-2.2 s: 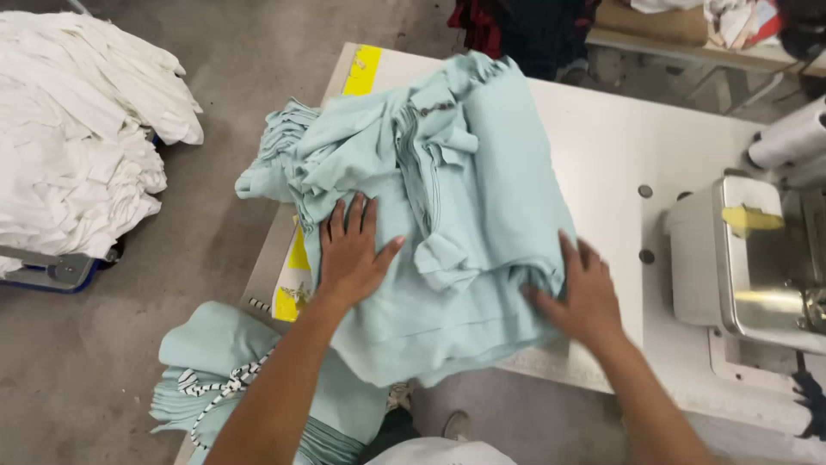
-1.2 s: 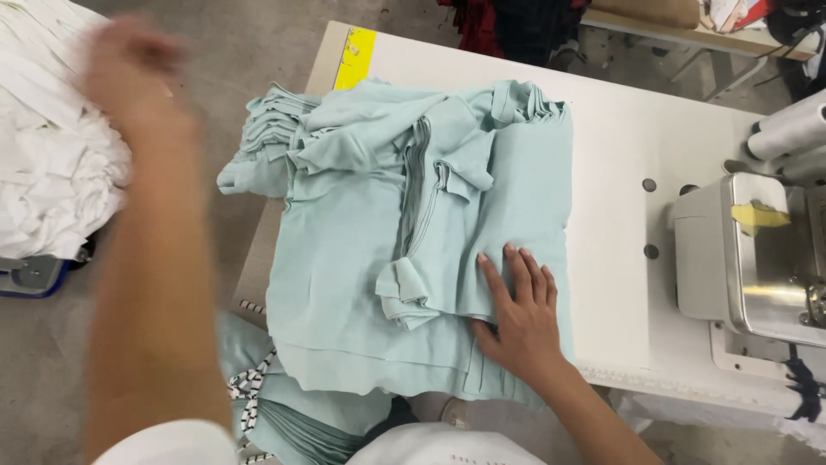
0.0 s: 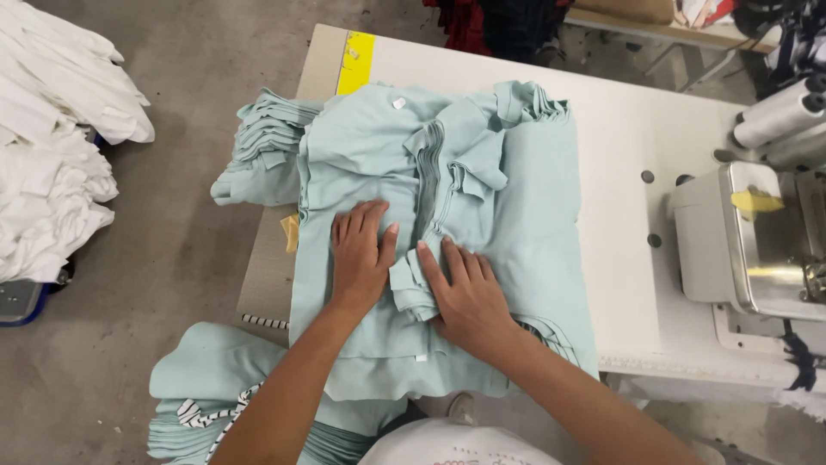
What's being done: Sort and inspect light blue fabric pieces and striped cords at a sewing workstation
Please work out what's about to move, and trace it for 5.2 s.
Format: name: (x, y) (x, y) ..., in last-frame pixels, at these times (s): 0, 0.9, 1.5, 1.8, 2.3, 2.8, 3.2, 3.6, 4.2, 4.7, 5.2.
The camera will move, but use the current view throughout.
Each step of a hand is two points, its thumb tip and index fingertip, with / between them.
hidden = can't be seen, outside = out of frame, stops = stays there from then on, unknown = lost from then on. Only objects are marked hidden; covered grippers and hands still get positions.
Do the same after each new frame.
stack of light blue fabric pieces: (445, 239) (508, 239) (483, 250) (480, 229) (478, 222) (478, 216) (478, 212) (463, 216) (466, 224) (532, 317) (516, 246)
left hand: (398, 227)/(389, 204) (362, 280)/(301, 268) (314, 238)/(300, 237) (320, 279)/(297, 245) (320, 347)/(324, 342) (323, 329)/(324, 323) (334, 328)/(321, 327) (400, 352)/(384, 281) (350, 306)/(358, 284) (291, 296)/(282, 293) outside
right hand: (440, 313)/(421, 248) (685, 303)/(708, 292) (648, 278)/(663, 276) (688, 332)/(718, 315) (594, 312)/(601, 271) (589, 313)/(599, 273) (588, 313)/(598, 273) (636, 313)/(643, 260) (631, 315)/(636, 265) (783, 322)/(795, 259) outside

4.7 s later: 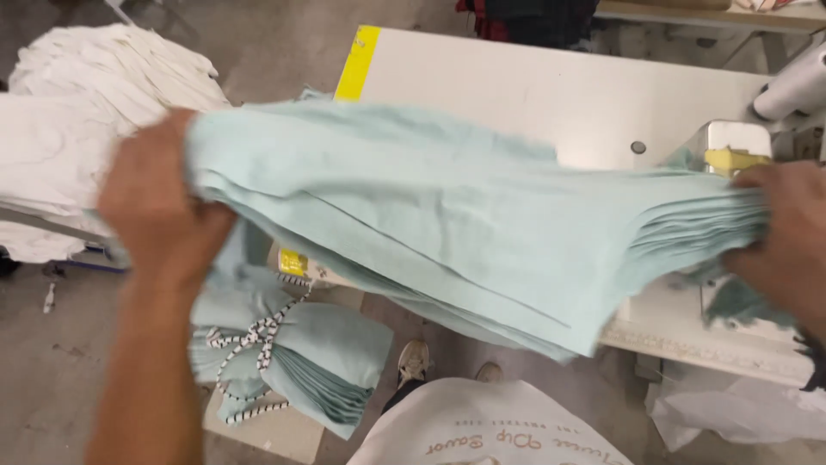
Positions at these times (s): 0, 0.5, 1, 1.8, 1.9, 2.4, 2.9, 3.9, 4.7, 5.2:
stack of light blue fabric pieces: (445, 213) (458, 171) (447, 175) (447, 155) (445, 155) (455, 145) (459, 151) (463, 162) (467, 148) (465, 155)
left hand: (220, 132)/(202, 112) outside (409, 193)/(385, 157) (271, 174)/(275, 172) (264, 158)/(272, 160) (494, 226)/(486, 229) (468, 231)/(480, 220) (529, 135)/(537, 115) (527, 162)/(530, 167) (524, 162)/(521, 171)
right hand: (734, 256)/(738, 185) (788, 51)/outside (566, 232)/(575, 197) (573, 188)/(595, 160) (573, 188)/(596, 160) (573, 186)/(594, 159) (573, 188)/(597, 161) (569, 188)/(598, 159) (531, 150)/(539, 152) (542, 144)/(548, 149)

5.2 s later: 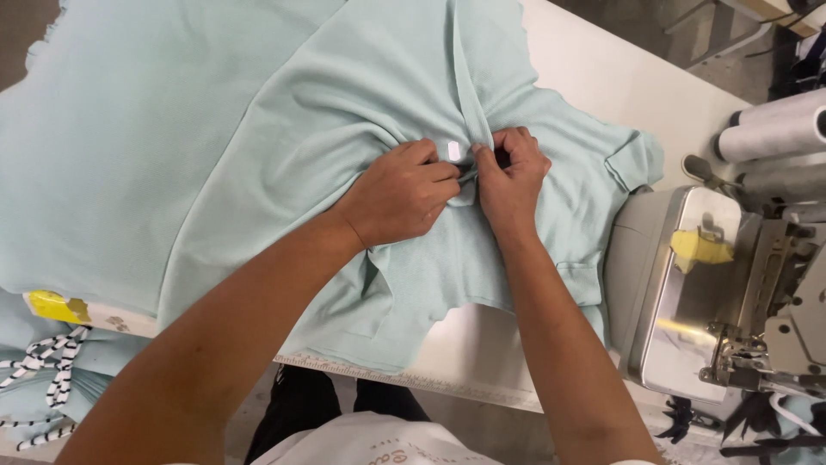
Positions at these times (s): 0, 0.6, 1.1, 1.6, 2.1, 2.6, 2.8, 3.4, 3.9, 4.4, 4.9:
stack of light blue fabric pieces: (368, 142) (370, 143) (381, 161) (363, 156) (376, 159) (378, 138) (358, 140) (363, 146) (390, 158) (372, 146) (376, 152)
left hand: (450, 185)/(444, 191) (451, 186)/(446, 192) (361, 122)/(361, 81) (42, 107)/(50, 108) (94, 48)/(95, 43) (385, 158)/(361, 125) (459, 182)/(459, 165) (451, 185)/(452, 184) (373, 103)/(380, 109) (500, 227)/(508, 200) (318, 185)/(276, 132)
right hand: (478, 148)/(485, 158) (499, 148)/(496, 156) (489, 145)/(490, 155) (491, 153)/(495, 162) (489, 152)/(493, 160) (483, 141)/(489, 148) (499, 126)/(493, 130) (500, 128)/(496, 139) (493, 121)/(495, 128) (510, 128)/(510, 114) (512, 120)/(512, 107)

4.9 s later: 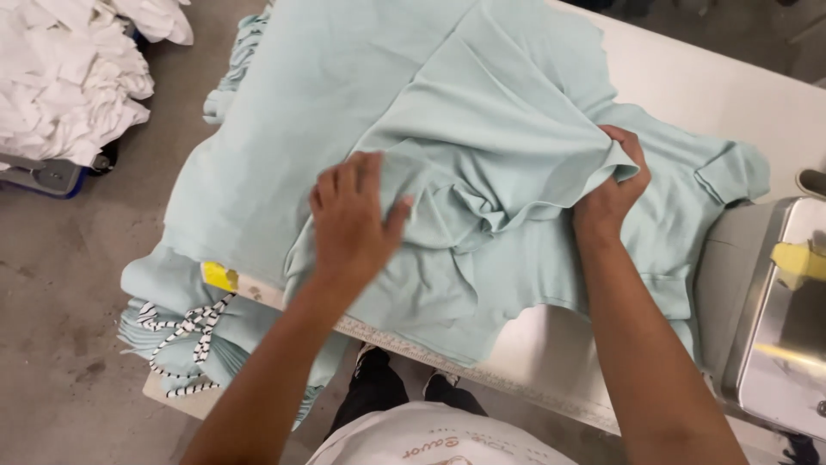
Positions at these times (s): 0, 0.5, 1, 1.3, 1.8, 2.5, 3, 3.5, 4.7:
stack of light blue fabric pieces: (458, 174) (462, 173) (452, 182) (451, 187) (446, 185) (445, 184) (426, 185) (412, 170) (440, 163)
left hand: (407, 202)/(376, 157) (433, 351)/(440, 355) (411, 377)/(415, 378) (400, 363)/(405, 367) (425, 363)/(427, 370) (427, 327)/(426, 330) (176, 194)/(177, 193) (143, 212)/(143, 220) (178, 202)/(151, 188)
right hand: (594, 143)/(595, 131) (590, 152)/(595, 141) (584, 155)/(589, 152) (587, 153)/(588, 151) (582, 148)/(586, 148) (586, 144)/(584, 142) (596, 59)/(591, 60) (253, 15)/outside (508, 245)/(509, 242)

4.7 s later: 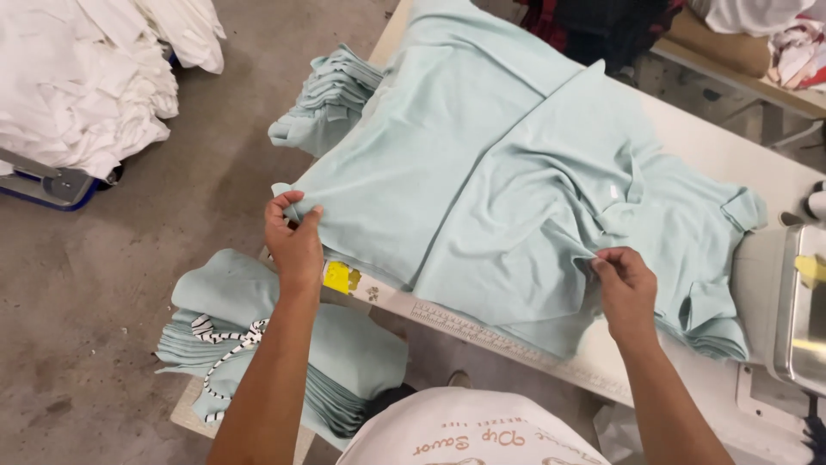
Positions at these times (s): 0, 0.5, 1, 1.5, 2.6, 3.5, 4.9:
striped cord with white tag: (254, 336) (254, 336) (254, 336) (254, 336) (254, 336) (223, 373) (210, 393)
left hand: (319, 209)/(300, 195) (454, 277)/(465, 266) (420, 285)/(411, 249) (280, 409)/(264, 404) (284, 345)/(259, 332) (243, 405)/(255, 410) (181, 438)/(196, 442)
right hand: (597, 259)/(598, 256) (622, 219)/(623, 203) (649, 99)/(626, 94) (454, 112)/(439, 90) (510, 414)/(501, 413) (408, 400)/(400, 395) (304, 402)/(293, 344)

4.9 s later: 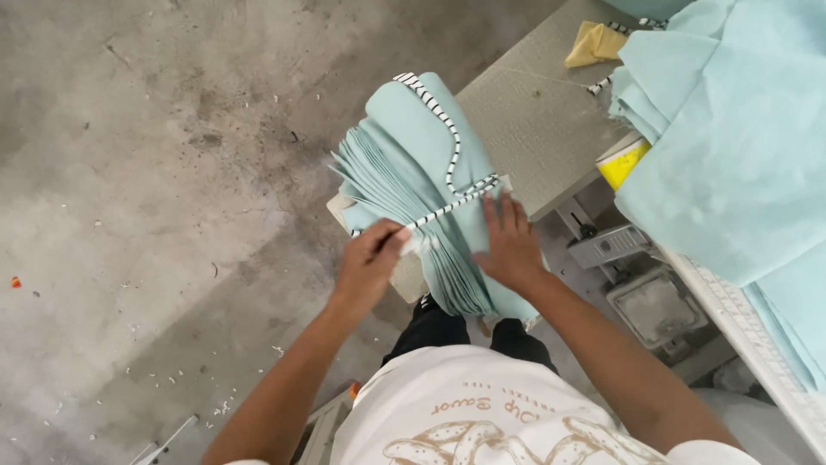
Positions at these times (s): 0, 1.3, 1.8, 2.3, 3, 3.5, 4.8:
striped cord with white tag: (445, 209) (772, 322) outside outside outside stops
black and white striped cord: (441, 116) (465, 118) (769, 242) outside outside outside outside
left hand: (406, 237)/(412, 247) (484, 174)/(486, 169) outside outside (757, 210)/(754, 192) outside outside
right hand: (474, 257)/(490, 197) outside outside outside outside outside outside

